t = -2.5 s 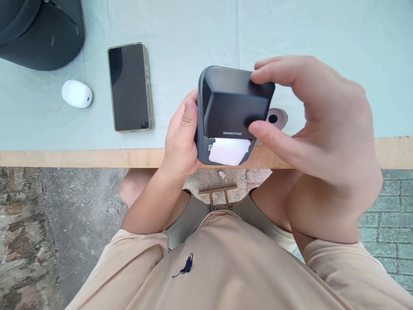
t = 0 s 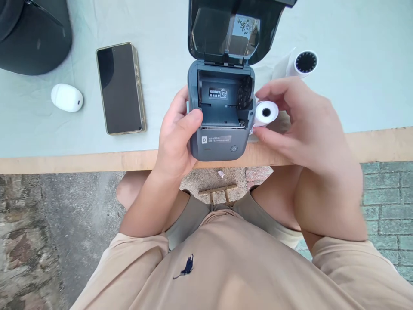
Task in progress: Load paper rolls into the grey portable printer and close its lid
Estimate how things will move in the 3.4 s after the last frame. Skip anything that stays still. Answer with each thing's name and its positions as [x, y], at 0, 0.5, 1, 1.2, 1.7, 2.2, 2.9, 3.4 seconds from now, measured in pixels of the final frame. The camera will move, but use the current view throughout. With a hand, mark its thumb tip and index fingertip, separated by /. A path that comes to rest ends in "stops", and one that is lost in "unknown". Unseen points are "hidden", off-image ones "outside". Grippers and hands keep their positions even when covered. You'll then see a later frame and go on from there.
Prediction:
white paper roll with narrow core: [265, 115] [321, 92] [228, 100] [222, 106] [225, 124] [230, 130] [230, 142] [229, 145]
left hand: [201, 104]/[211, 88] [201, 102]/[211, 88] [198, 104]/[210, 91] [194, 105]/[210, 91] [208, 128]/[210, 93] [219, 153]/[207, 81] [220, 156]/[208, 87] [217, 129]/[218, 89]
right hand: [257, 133]/[256, 104] [289, 103]/[286, 27] [233, 100]/[233, 98] [234, 114]/[232, 117] [226, 137]/[231, 112] [264, 84]/[256, 47] [244, 125]/[240, 102] [245, 122]/[242, 94]

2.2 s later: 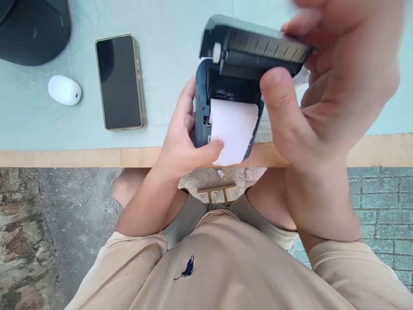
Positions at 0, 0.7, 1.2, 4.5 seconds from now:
white paper roll with narrow core: [232, 129] [232, 142] [232, 145] [410, 49]
left hand: [220, 153]/[211, 77] [222, 156]/[211, 84] [221, 128]/[222, 85] [194, 89]/[214, 84]
right hand: [273, 80]/[266, 40] [247, 124]/[245, 100] [249, 121]/[248, 91] [332, 78]/[362, 48]

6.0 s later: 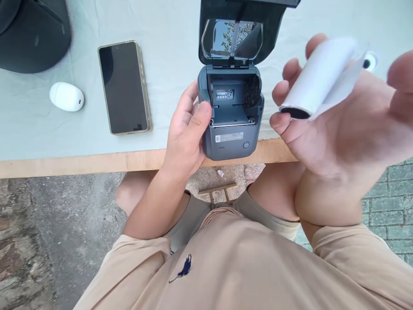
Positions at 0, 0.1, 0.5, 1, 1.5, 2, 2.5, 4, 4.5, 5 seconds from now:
white paper roll with black end cap: [321, 79] [326, 77] [249, 93] [246, 94] [233, 99] [234, 122] [236, 131] [228, 152] [230, 127] [343, 103]
left hand: [208, 96]/[220, 82] [209, 96]/[220, 82] [209, 97]/[219, 79] [205, 96]/[217, 78] [210, 102]/[219, 84] [231, 136]/[214, 86] [232, 136]/[212, 79] [191, 94]/[217, 93] [216, 112]/[222, 81] [211, 113]/[225, 84]
right hand: [339, 75]/[288, 47] [331, 87]/[306, 25] [249, 102]/[248, 81] [249, 106]/[256, 107] [238, 114]/[248, 114] [251, 135]/[251, 111] unknown

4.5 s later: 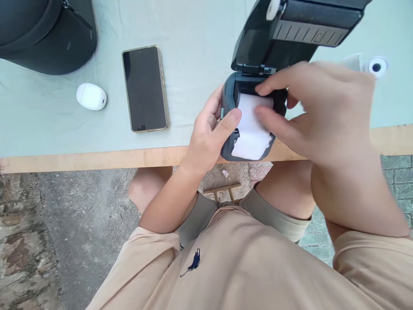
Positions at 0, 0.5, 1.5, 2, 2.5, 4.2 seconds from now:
white paper roll with black end cap: [254, 122] [361, 100] [306, 102] stops
white paper roll with narrow core: [365, 67] [365, 67] [365, 67] [320, 83] hidden [250, 128]
left hand: [239, 109]/[242, 81] [236, 110]/[244, 84] [234, 100]/[251, 84] [239, 102]/[246, 84] [238, 103]/[245, 85] [248, 130]/[223, 73]
right hand: [267, 108]/[266, 81] [381, 98]/[346, 78] unknown

